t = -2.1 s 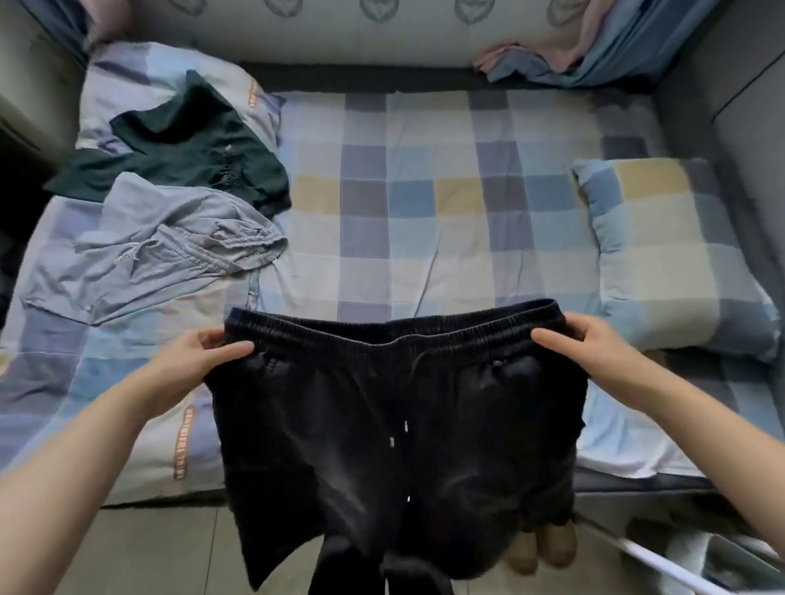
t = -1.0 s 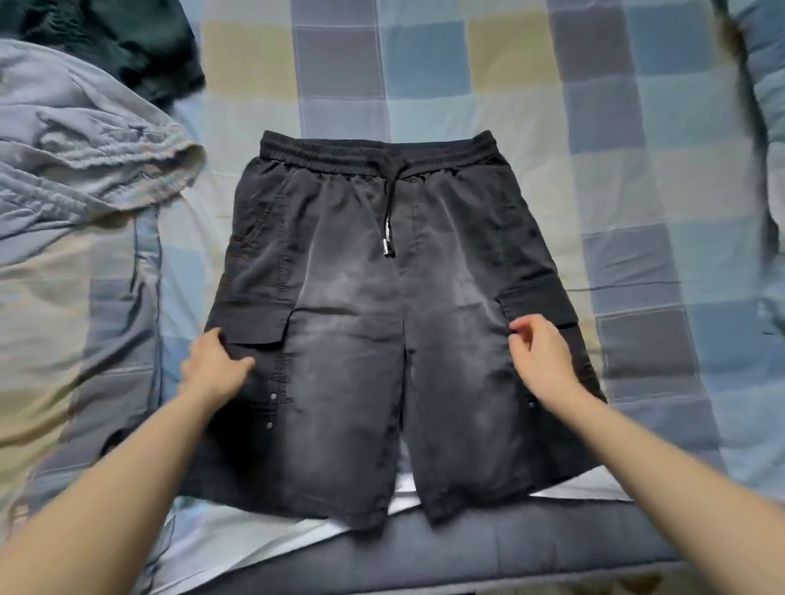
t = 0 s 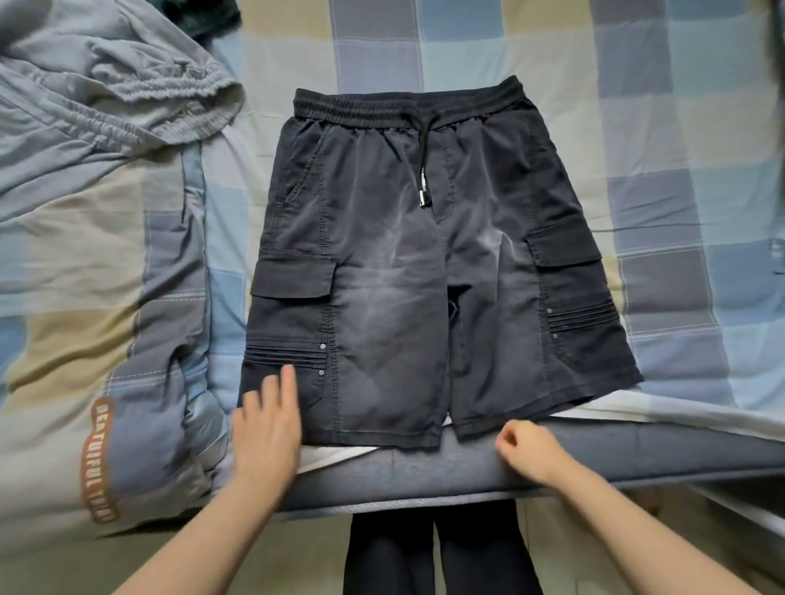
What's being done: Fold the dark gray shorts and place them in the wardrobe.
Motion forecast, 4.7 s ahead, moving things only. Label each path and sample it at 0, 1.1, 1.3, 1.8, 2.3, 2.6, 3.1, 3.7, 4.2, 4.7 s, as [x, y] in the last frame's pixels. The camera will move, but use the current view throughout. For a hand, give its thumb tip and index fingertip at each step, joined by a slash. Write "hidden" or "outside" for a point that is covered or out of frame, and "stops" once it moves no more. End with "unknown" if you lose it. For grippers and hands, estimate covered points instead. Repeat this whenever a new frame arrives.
dark gray cargo shorts: [435, 270] [459, 272] [454, 270] [440, 271] [398, 277] [359, 285] [342, 285] [352, 275] [344, 273] [369, 287]
left hand: [280, 419]/[284, 368] [551, 390]/[540, 378] [612, 331]/[631, 298] [629, 330]/[620, 325] [419, 350]/[410, 304] [267, 353]/[267, 367] [252, 390]/[244, 381] [251, 307]/[246, 314] [275, 336]/[270, 331] [310, 387]/[314, 382]
right hand: [498, 442]/[500, 447] [642, 324]/[646, 336] [614, 235]/[610, 244] [568, 186]/[575, 194] [467, 136]/[467, 130] [323, 153]/[327, 156] [295, 104]/[301, 121] [306, 61]/[312, 51] [425, 305]/[421, 319] [471, 378]/[472, 377]

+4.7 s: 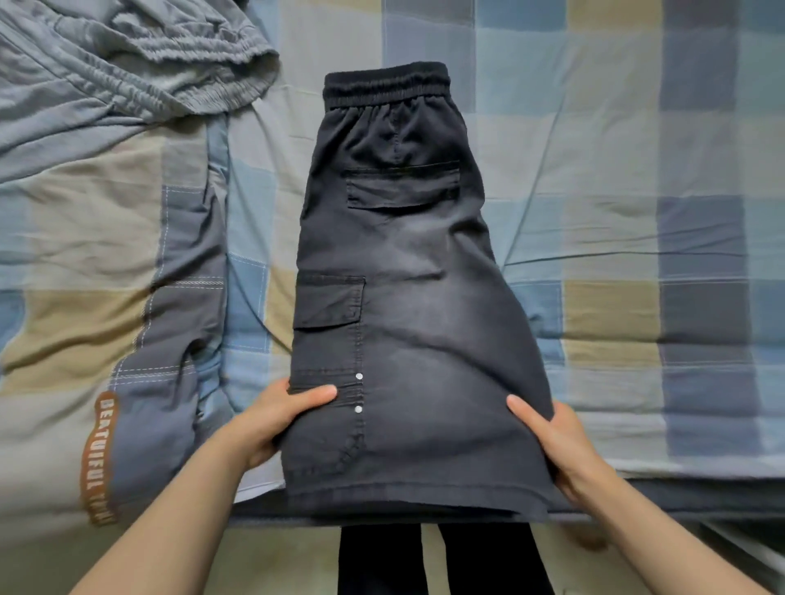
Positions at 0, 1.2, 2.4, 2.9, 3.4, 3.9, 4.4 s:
dark gray cargo shorts: [405, 294] [402, 283] [407, 233] [405, 237] [407, 242] [451, 429] [431, 353]
left hand: [335, 397]/[335, 389] [464, 349]/[466, 354] [333, 310]/[340, 317] [329, 353]/[330, 348] [325, 354]/[322, 362] [345, 547]/[361, 532] [331, 338]/[321, 342]
right hand: [506, 402]/[504, 400] [513, 398]/[472, 373] [479, 281]/[464, 288] [485, 338]/[480, 333] [496, 328]/[500, 347] [579, 502]/[564, 486] [544, 284]/[542, 301]

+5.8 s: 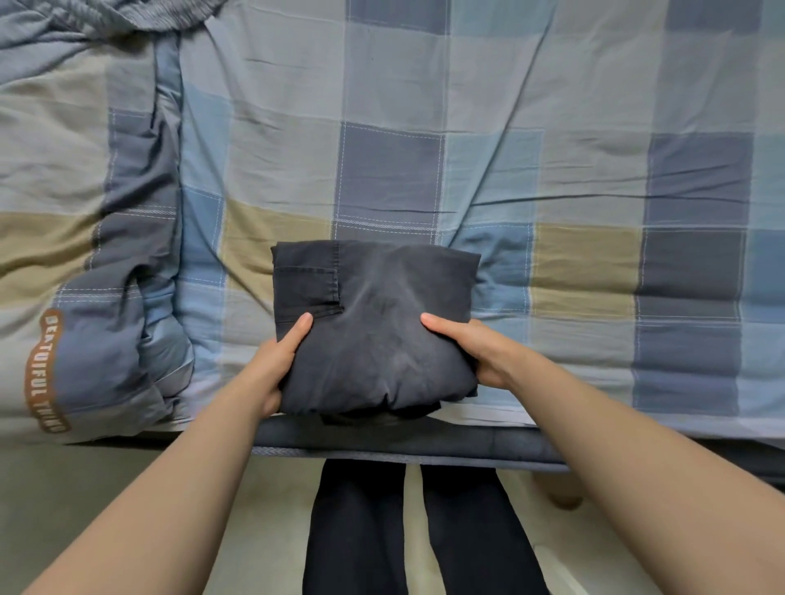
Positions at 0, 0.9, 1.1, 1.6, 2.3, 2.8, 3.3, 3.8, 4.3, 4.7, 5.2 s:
dark gray cargo shorts: [374, 329] hidden hidden hidden hidden outside outside outside outside stops

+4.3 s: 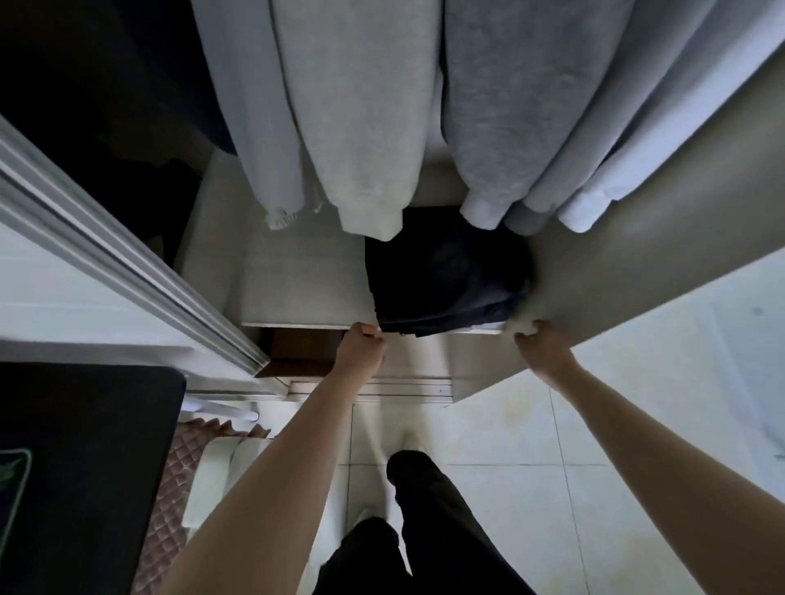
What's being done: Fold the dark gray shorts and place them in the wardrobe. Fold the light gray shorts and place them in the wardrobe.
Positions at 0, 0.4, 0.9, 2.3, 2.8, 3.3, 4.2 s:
left hand: [379, 346]/[378, 334] [477, 468]/[490, 476] outside outside outside outside outside
right hand: [520, 333]/[533, 329] [616, 530]/[618, 508] outside outside outside outside unknown

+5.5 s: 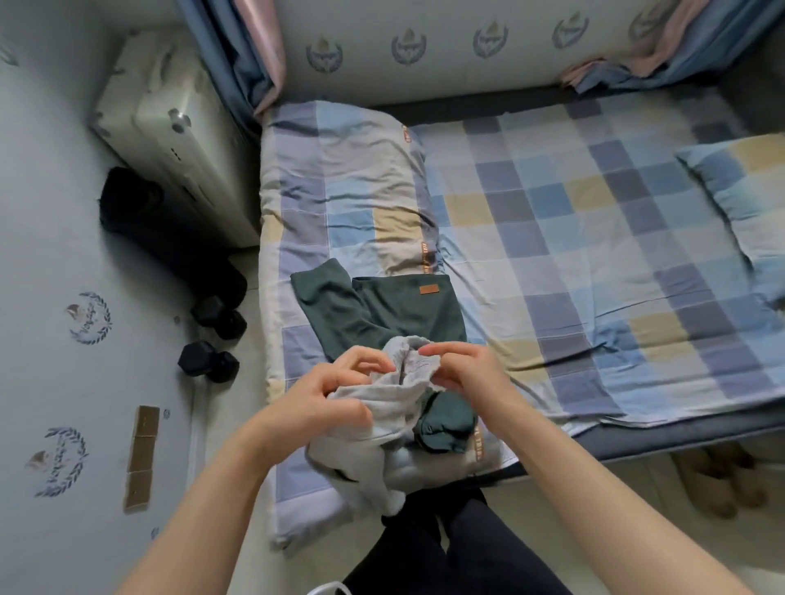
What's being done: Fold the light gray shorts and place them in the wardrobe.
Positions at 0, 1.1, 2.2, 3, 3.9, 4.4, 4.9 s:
light gray drawstring shorts: [374, 417] outside outside outside [717, 348] [626, 337] [576, 301]
left hand: [368, 422]/[371, 429] outside/[761, 455] [715, 309]/[697, 311] outside [598, 320]/[592, 310] [536, 283]/[535, 272] [556, 334]/[550, 318]
right hand: [436, 369]/[418, 357] outside outside outside outside/[779, 276] [675, 252]/[668, 248] [611, 303]/[593, 292]

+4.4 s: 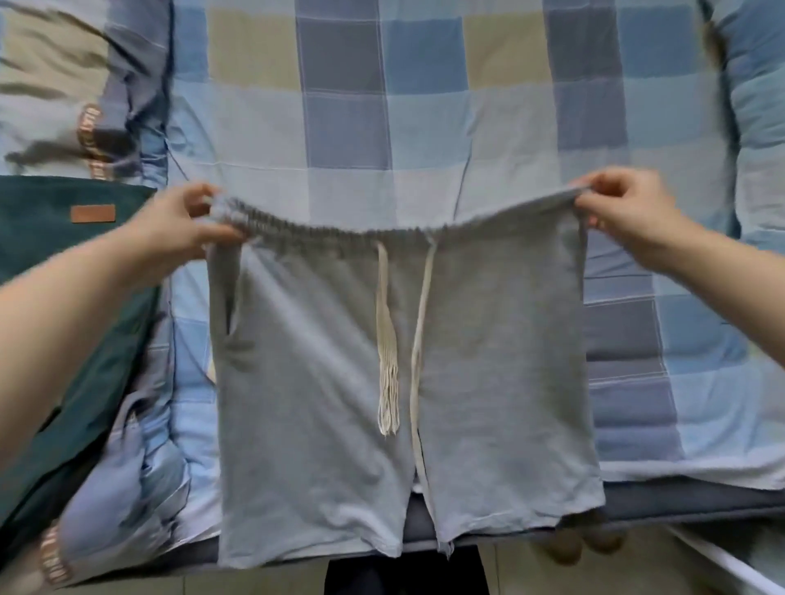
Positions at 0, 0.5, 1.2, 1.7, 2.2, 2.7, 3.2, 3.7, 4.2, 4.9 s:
light gray drawstring shorts: [402, 380] [388, 272] [394, 265] [404, 296] [404, 295] [414, 299] [414, 298] [406, 290] [399, 304] [395, 301]
left hand: [243, 237]/[236, 211] [333, 330]/[342, 295] [348, 390]/[348, 384] [379, 457]/[374, 449] [408, 349]/[407, 362] [422, 391]/[425, 390] [373, 201]/[385, 189] [270, 392]/[250, 401] [237, 462]/[233, 461] [518, 376]/[504, 372]
right hand: [574, 201]/[565, 188] [444, 286]/[424, 257] [440, 369]/[435, 359] [481, 426]/[468, 407] [561, 372]/[561, 378] [412, 343]/[406, 332] [424, 345]/[411, 308] [403, 371]/[409, 370] [395, 455]/[409, 462] [533, 371]/[537, 358]

